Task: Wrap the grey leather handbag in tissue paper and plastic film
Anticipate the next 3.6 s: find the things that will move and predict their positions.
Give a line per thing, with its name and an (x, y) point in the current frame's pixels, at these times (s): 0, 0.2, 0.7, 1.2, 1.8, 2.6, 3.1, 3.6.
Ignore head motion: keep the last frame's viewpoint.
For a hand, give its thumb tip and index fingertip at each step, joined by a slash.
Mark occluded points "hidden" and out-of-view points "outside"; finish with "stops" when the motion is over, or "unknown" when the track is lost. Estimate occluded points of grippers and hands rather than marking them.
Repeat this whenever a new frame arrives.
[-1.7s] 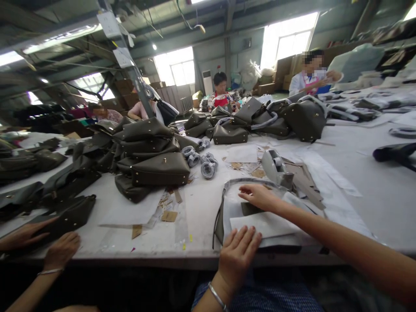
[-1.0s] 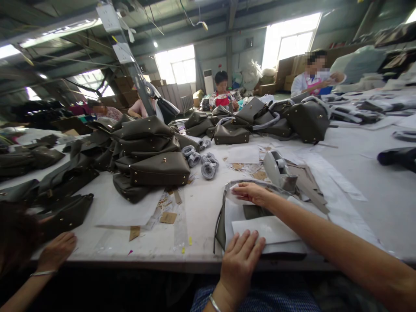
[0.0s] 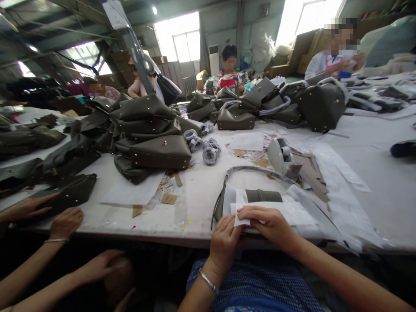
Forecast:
white tissue paper strip: (241, 212) (243, 220) (245, 240) (248, 239) (245, 220) (245, 239) (253, 271) (245, 218)
left hand: (249, 236)/(245, 219) (247, 234)/(243, 219) (235, 227)/(240, 217) (242, 231)/(245, 217) (246, 237)/(246, 216) (243, 232)/(248, 217) stops
right hand: (247, 218)/(238, 219) (250, 228)/(240, 227) (254, 245)/(241, 244) (253, 238)/(246, 220) (252, 229)/(242, 214) (244, 261)/(236, 260) (265, 281)/(254, 283) (252, 217)/(247, 220)

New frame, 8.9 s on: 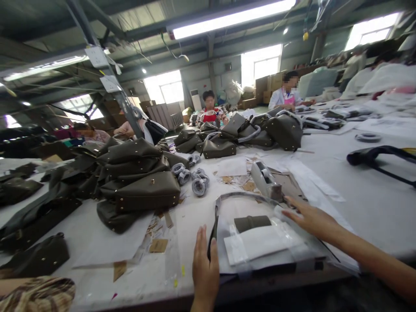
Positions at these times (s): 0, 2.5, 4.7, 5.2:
grey leather handbag: (258, 238) (239, 219) (217, 187) (183, 212)
coiled strap in plastic film: (199, 186) (283, 224) (215, 182) (204, 178)
left hand: (213, 243)/(207, 228) (222, 193)/(223, 208) (112, 216)/(129, 221) (62, 267)/(72, 277)
right hand: (282, 210)/(282, 199) (283, 232)/(282, 242) unknown

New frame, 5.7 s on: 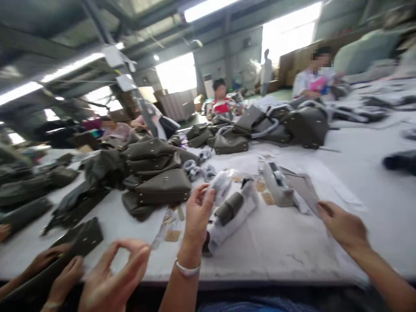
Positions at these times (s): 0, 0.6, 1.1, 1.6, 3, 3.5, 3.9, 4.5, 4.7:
grey leather handbag: (229, 212) (237, 213) (236, 215) (235, 218) (234, 216) (236, 215) (235, 216) (238, 218) (240, 218)
coiled strap in plastic film: (220, 186) (222, 186) (225, 188) (228, 190) (236, 190) (236, 194) (234, 194) (236, 197) (238, 193)
narrow cardboard strip: (313, 201) (276, 235) (274, 227) (241, 203) (216, 185) (226, 198) (227, 200) (226, 206) (227, 205)
left hand: (202, 195)/(201, 193) (217, 187)/(211, 183) unknown
right hand: (314, 208)/(311, 206) (292, 235)/(292, 239) (286, 233)/(288, 237) (250, 208)/(252, 214) (237, 196)/(230, 200) (238, 205)/(231, 194) (234, 204)/(229, 196) (232, 207)/(231, 211) (233, 205)/(232, 209)

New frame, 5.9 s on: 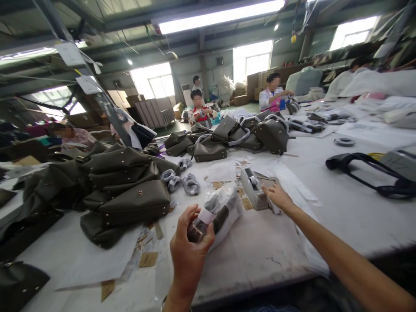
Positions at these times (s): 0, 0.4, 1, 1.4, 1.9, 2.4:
grey leather handbag: (221, 217) (217, 217) (217, 218) (214, 223) stops

